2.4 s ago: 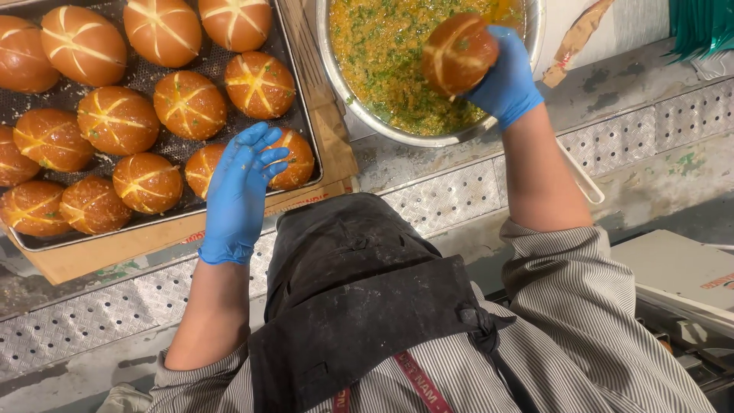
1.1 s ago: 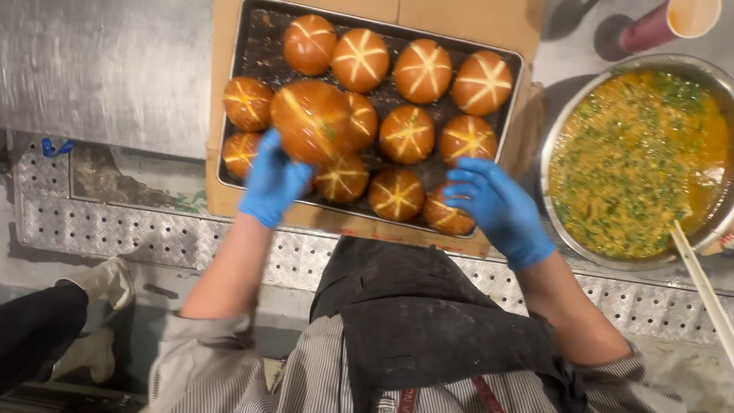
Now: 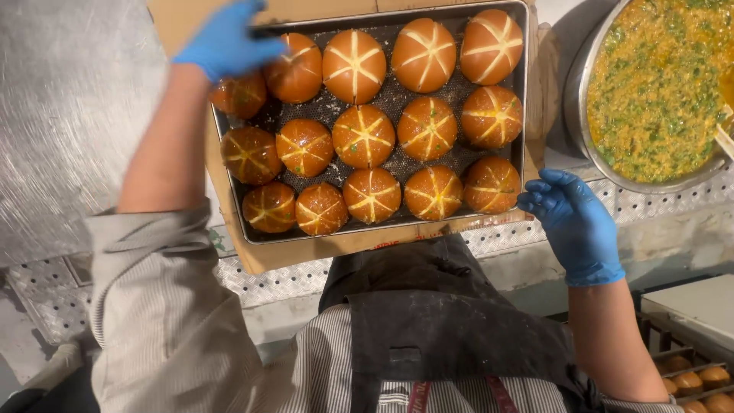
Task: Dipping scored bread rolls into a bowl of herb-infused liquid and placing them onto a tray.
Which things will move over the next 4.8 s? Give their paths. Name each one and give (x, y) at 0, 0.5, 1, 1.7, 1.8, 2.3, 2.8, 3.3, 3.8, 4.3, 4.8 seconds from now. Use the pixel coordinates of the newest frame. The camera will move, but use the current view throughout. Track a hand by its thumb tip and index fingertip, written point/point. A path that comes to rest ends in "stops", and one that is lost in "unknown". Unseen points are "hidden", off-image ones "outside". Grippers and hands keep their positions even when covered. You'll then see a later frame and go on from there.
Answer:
star-scored bread roll: (294, 68) (313, 65) (457, 118) (698, 165) (683, 140) (608, 139) (623, 139) (639, 132) (662, 103) (662, 108) outside
left hand: (281, 61)/(262, 9) (322, 93)/(330, 39) (482, 155)/(503, 88) (659, 218)/(696, 156) (627, 216)/(647, 158) (555, 223)/(550, 177) (558, 224)/(553, 179) (568, 223)/(564, 178) (556, 230)/(550, 186) (555, 228)/(547, 185) (549, 225)/(540, 182)
right hand: (573, 181)/(547, 176) (592, 190)/(561, 178) (579, 187)/(547, 176) outside/(731, 123) (710, 166)/(716, 106) (631, 167)/(620, 118) (630, 161)/(635, 115) (664, 153)/(656, 105) (663, 129)/(698, 65) (674, 138)/(681, 80) outside

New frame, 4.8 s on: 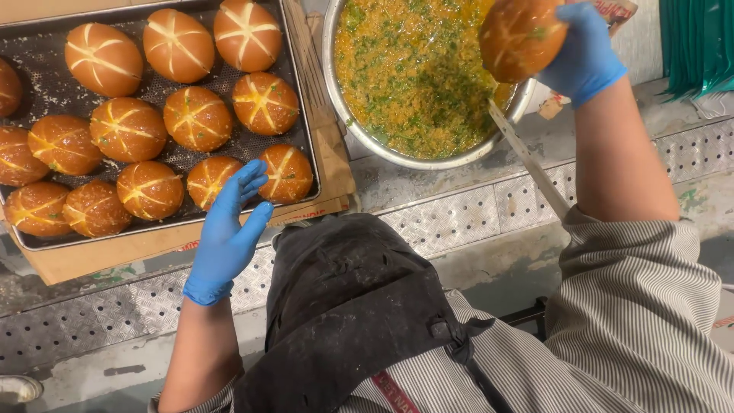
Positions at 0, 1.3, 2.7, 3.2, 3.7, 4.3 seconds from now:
star-scored bread roll: (522, 37) outside (62, 78) stops
star-scored bread roll: (104, 60) (104, 60) (104, 60) (127, 66) (204, 86) (503, 104)
left hand: (270, 207)/(256, 163) (131, 232)/(112, 195) outside outside (182, 171)/(146, 104) (280, 188)/(280, 147)
right hand: (550, 21)/(510, 2) outside (122, 21)/(161, 21) (129, 50)/(143, 44) (263, 51)/(238, 50) (537, 93)/(514, 74)

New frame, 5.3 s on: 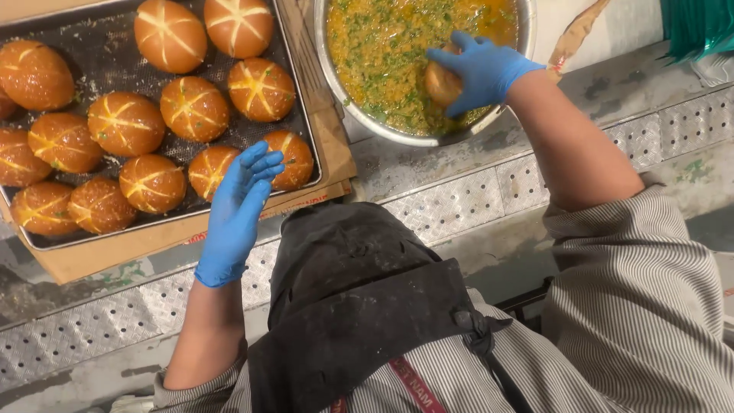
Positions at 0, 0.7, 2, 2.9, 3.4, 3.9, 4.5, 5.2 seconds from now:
star-scored bread roll: (447, 79) (454, 76) (453, 35) outside (91, 57) (116, 57) stops
star-scored bread roll: (171, 36) (171, 36) (171, 36) (171, 36) (171, 36) (171, 36) (213, 40) (294, 71)
left hand: (267, 185)/(264, 146) (272, 183)/(271, 145) (254, 193)/(252, 155) (104, 226)/(97, 188) outside outside (44, 235)/(46, 199) (262, 161)/(251, 109)
right hand: (443, 112)/(435, 44) (441, 83)/(457, 47) (461, 31)/outside outside (81, 31)/(107, 34) unknown

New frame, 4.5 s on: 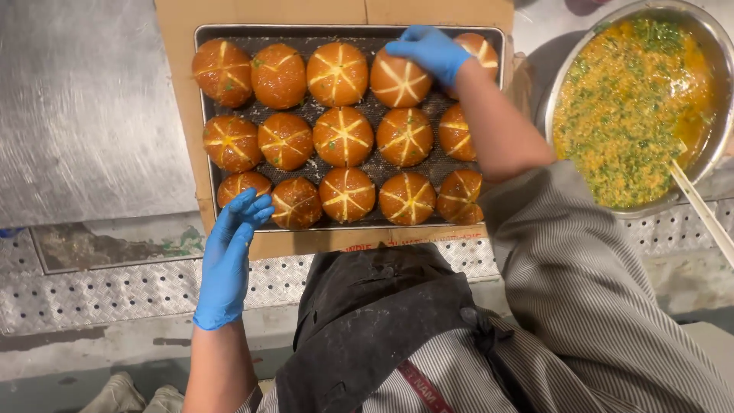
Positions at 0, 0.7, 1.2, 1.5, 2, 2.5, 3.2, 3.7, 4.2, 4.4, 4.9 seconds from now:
star-scored bread roll: (400, 77) (513, 133) (627, 154) (599, 165) (583, 164) (581, 166) (633, 161) (690, 149) (578, 126) (634, 121) (639, 103)
left hand: (251, 226)/(253, 192) (480, 205)/(486, 160) (465, 221)/(468, 193) (468, 225)/(469, 198) (475, 228)/(477, 201) (479, 227)/(483, 199) (488, 225)/(491, 198) (494, 219)/(496, 192) (491, 227)/(492, 199) (473, 226)/(474, 199) (408, 229)/(408, 198)
right hand: (389, 49)/(397, 52) (570, 121)/(519, 101) (612, 172)/(633, 150) (588, 185)/(604, 140) (572, 185)/(585, 134) (567, 190)/(573, 137) (636, 159)/(620, 132) (727, 136)/(685, 108) (558, 145)/(573, 100) (649, 115)/(639, 86) (680, 93)/(641, 69)

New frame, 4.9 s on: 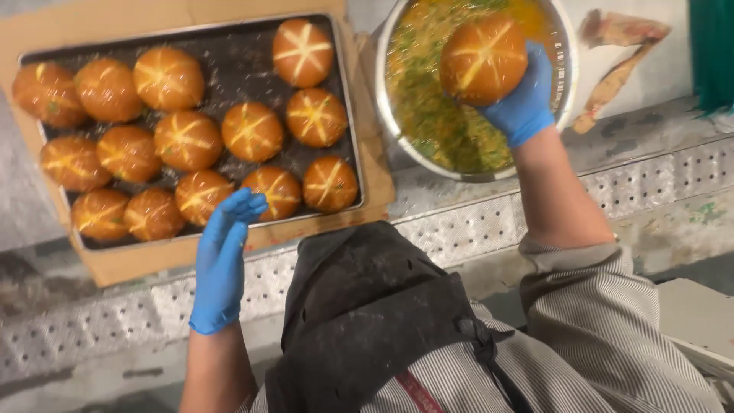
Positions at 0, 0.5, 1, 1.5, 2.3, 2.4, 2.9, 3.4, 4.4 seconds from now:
star-scored bread roll: (483, 60) (248, 18) (229, 64) stops
star-scored bread roll: (303, 53) (303, 53) (303, 53) (306, 40) (313, 28) (346, 30) (579, 106) (537, 48) (418, 139)
left hand: (246, 228)/(249, 195) (108, 253)/(108, 219) (34, 272)/(39, 242) (56, 240)/(65, 209) (165, 204)/(174, 173) (228, 201)/(238, 166) (272, 201)/(283, 176) (298, 226)/(304, 199) (344, 144)/(381, 121)
right hand: (522, 42)/(484, 23) outside (262, 11)/(256, 12) (344, 7)/(354, 17) (368, 5)/(344, 4) (424, 22)/outside (629, 130)/(578, 68) (532, 20)/(519, 25) (457, 140)/(430, 117)

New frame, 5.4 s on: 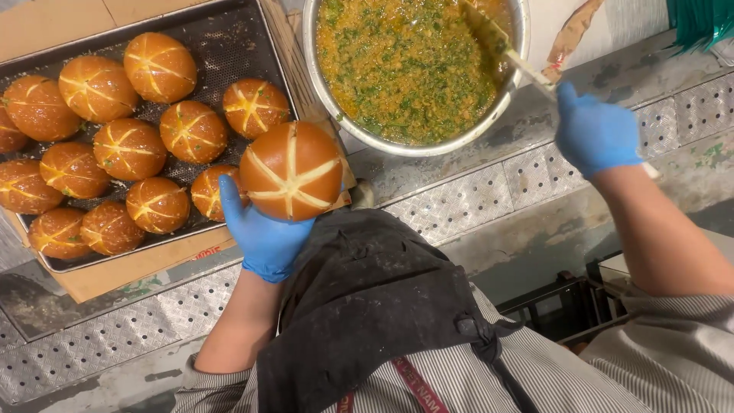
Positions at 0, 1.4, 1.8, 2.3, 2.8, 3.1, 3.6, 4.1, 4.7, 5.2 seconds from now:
star-scored bread roll: (291, 172) (281, 174) (291, 173) (290, 175) (287, 172) (298, 163) (434, 125) (420, 41) (392, 57) (413, 44)
long white spatula: (536, 77) (492, 92) (460, 122) (460, 119) (494, 98) (504, 81) (525, 110) stops
left hand: (219, 178)/(281, 144) (205, 185)/(268, 148) (217, 181)/(279, 149) (215, 184)/(275, 152) (213, 180)/(276, 148) (228, 166)/(290, 134) (385, 137)/(392, 101) (264, 170)/(273, 145) (230, 176)/(246, 153) (228, 180)/(246, 154)
right hand: (568, 110)/(564, 99) (512, 117)/(510, 100) (501, 149)/(487, 128) (502, 145)/(487, 126) (522, 118)/(519, 100) (528, 101)/(527, 84) (475, 105)/(423, 89) (428, 55)/outside (390, 96)/(386, 26) (419, 42)/outside

